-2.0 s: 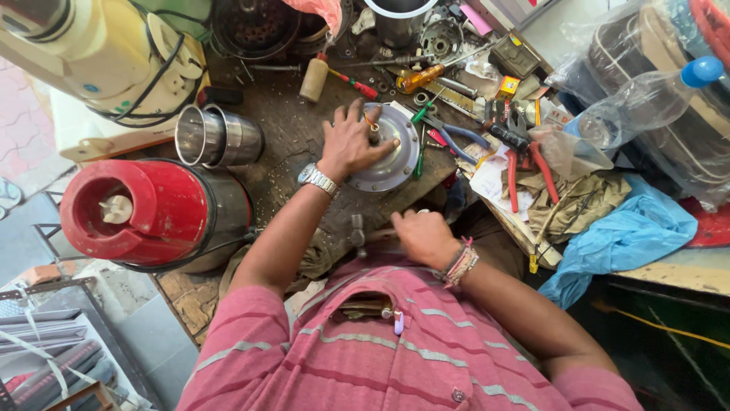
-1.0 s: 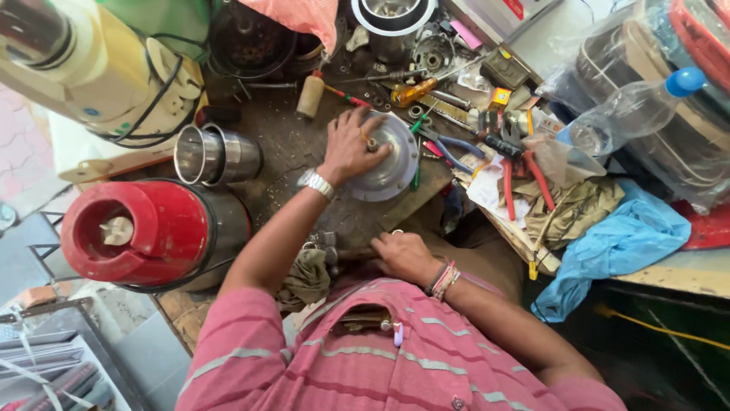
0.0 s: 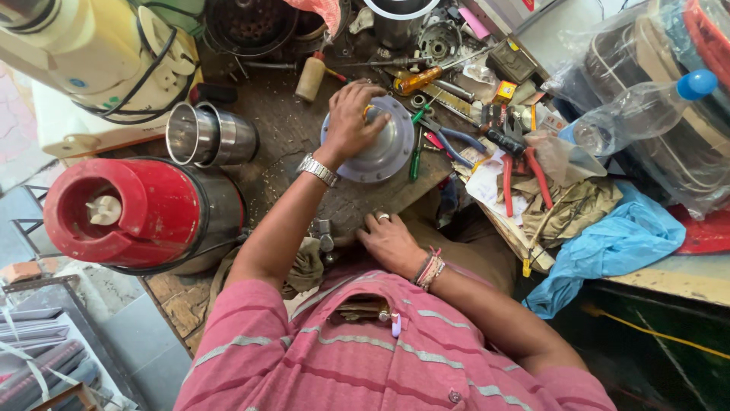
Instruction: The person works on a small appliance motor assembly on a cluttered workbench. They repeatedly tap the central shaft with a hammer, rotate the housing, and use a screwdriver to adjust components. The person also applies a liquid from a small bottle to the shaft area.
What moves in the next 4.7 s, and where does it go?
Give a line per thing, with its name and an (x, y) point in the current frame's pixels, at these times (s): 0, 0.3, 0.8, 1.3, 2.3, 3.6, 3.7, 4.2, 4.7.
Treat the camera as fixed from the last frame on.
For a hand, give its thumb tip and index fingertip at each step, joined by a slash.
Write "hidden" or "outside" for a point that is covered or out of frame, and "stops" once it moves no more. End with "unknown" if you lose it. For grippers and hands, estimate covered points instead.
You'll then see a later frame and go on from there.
ball-peen hammer with wooden handle: (351, 240) (359, 250) (387, 191) (364, 233) (361, 233) (365, 238) stops
left hand: (386, 118)/(382, 94) (387, 122)/(392, 112) (383, 125)/(393, 114) (399, 117)/(392, 108) (382, 98)/(380, 126) (377, 106)/(377, 116) (369, 95)/(377, 116) (369, 91)/(377, 107) (381, 92)/(382, 108)
right hand: (371, 248)/(366, 237) (372, 256)/(368, 247) (398, 214)/(393, 201) (375, 224)/(373, 204) (393, 239)/(388, 228) (379, 243)/(381, 218) (386, 205)/(386, 171) (379, 181)/(368, 161) (396, 186)/(374, 163)

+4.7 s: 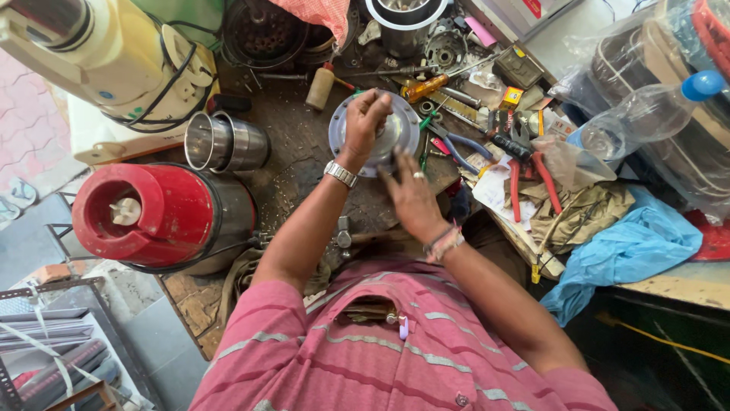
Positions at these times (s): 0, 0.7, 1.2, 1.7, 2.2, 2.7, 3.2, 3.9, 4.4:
round grey-blue fan motor housing with shaft: (374, 134) (377, 138) (382, 168) (373, 162) (376, 163) (377, 161) (370, 157) (370, 158) (377, 170)
ball-peen hammer with wooden handle: (370, 237) (380, 259) (368, 233) (362, 227) (362, 228) (404, 243) (439, 192) (397, 240) (397, 240)
left hand: (386, 96)/(387, 112) (391, 133)/(392, 105) (393, 165)/(399, 136) (404, 130)/(395, 149) (405, 132)/(399, 140) (384, 113)/(381, 133) (369, 109)/(369, 136) (385, 136)/(380, 138) (394, 132)/(372, 160)
right hand: (400, 188)/(380, 165) (399, 261)/(397, 246) (382, 246)/(384, 229) (365, 227)/(365, 200) (376, 245)/(364, 230) (414, 258)/(412, 237) (428, 206)/(432, 209) (411, 202)/(420, 180) (412, 182)/(430, 160)

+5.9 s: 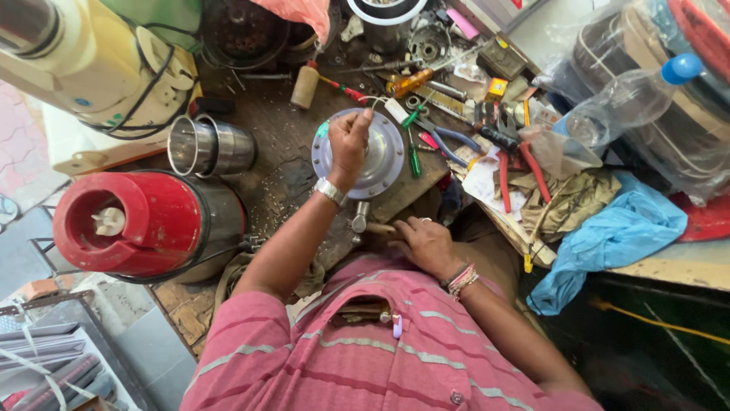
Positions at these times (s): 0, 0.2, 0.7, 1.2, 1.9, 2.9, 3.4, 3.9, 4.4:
ball-peen hammer with wooden handle: (382, 229) (376, 229) (376, 229) (374, 227) (423, 184) (380, 235) (380, 235) (380, 235) (396, 229)
left hand: (367, 111)/(363, 136) (369, 120)/(367, 130) (371, 111)/(353, 139) (360, 99)/(356, 132) (357, 102)/(358, 127) (366, 110)/(352, 139) (370, 121)/(353, 144) (373, 123)/(353, 145) (364, 147)/(345, 115)
right hand: (392, 244)/(397, 224) (390, 197)/(401, 182) (384, 181)/(397, 164) (391, 237)/(381, 218) (419, 189)/(417, 197) (388, 163)/(388, 167) (382, 169)/(386, 170) (390, 172)/(398, 161) (396, 239)/(398, 221)

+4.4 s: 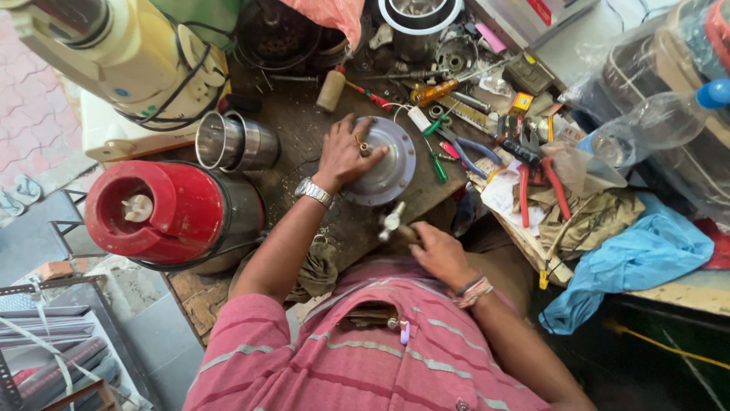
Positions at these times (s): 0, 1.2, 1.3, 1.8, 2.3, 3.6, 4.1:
round grey-blue fan motor housing with shaft: (372, 161) (380, 158) (385, 159) (388, 162) (389, 161) (383, 154) (381, 158)
ball-peen hammer with wooden handle: (411, 236) (397, 234) (397, 234) (397, 234) (397, 234) (463, 192) (398, 237)
left hand: (384, 153)/(369, 121) (396, 173)/(363, 121) (388, 169)/(366, 122) (390, 178)/(376, 124) (390, 176)/(379, 127) (394, 148)/(362, 119) (395, 155)/(361, 118)
right hand: (409, 246)/(413, 228) (407, 156)/(400, 150) (386, 139)/(378, 126) (349, 138)/(366, 153) (360, 132)/(366, 151) (445, 204)/(446, 201) (409, 251)/(410, 230)

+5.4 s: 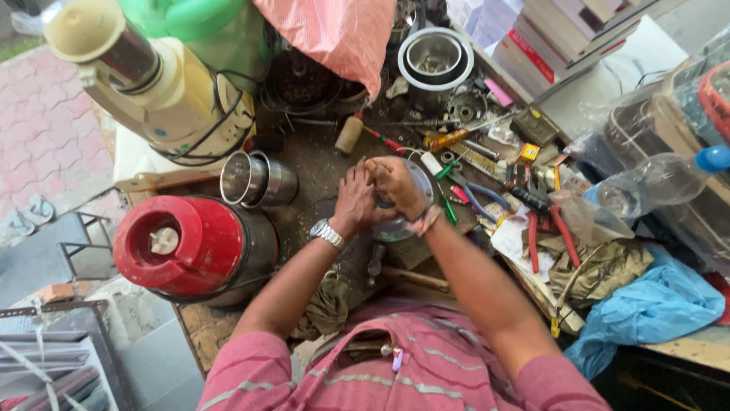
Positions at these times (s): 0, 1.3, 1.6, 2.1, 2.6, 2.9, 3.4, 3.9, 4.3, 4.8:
round grey-blue fan motor housing with shaft: (391, 199) (388, 192) (386, 189) (395, 197) (399, 204) (401, 205) (398, 209) (398, 203) (400, 200) (426, 216)
ball-peen hammer with wooden handle: (401, 275) (526, 232) (453, 224) (400, 278) stops
left hand: (395, 213)/(372, 160) (392, 181)/(382, 157) (389, 177)/(377, 154) (406, 215)/(384, 161) (402, 210)/(386, 161) (401, 223)/(384, 170) (399, 215)/(387, 170) (411, 219)/(387, 163) (414, 200)/(401, 158) (456, 202)/(433, 210)
right hand: (373, 163)/(374, 178) (520, 244)/(504, 239) (448, 228)/(440, 237) (418, 259)/(418, 246) (396, 178)/(385, 194) (386, 173)/(382, 192) (386, 178)/(383, 194) (403, 183)/(394, 174) (437, 229)/(447, 220) (485, 203)/(450, 194)

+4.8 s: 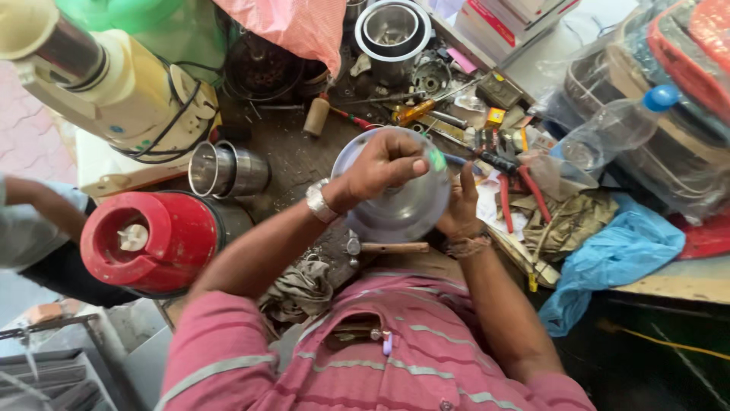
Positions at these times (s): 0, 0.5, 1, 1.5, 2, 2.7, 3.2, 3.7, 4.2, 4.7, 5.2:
round grey-blue fan motor housing with shaft: (391, 185) (463, 214) (461, 226) (433, 196) (415, 186) (396, 173) (407, 175) (408, 185) (412, 169) (390, 159) (379, 158)
ball-peen hammer with wooden handle: (382, 248) (382, 248) (382, 248) (382, 248) (383, 255) (442, 231) (596, 241) (560, 213) (511, 213) (567, 227) (525, 246)
left hand: (416, 168)/(398, 181) (410, 38)/(408, 123) (529, 108)/(459, 155) (479, 63)/(415, 126) (457, 56)/(404, 116) (418, 47)/(376, 110) (413, 44)/(381, 112) (405, 18)/(379, 97) (429, 23)/(393, 96) outside/(352, 81) outside/(334, 72)
right hand: (449, 174)/(417, 170) (510, 189)/(477, 163) (375, 241)/(339, 247) (393, 273)/(400, 234) (395, 268)/(397, 242) (421, 224)/(419, 220) (596, 247)/(541, 245) (555, 215)/(509, 236) (513, 217)/(478, 241) (558, 239)/(511, 232) (503, 256)/(467, 239)

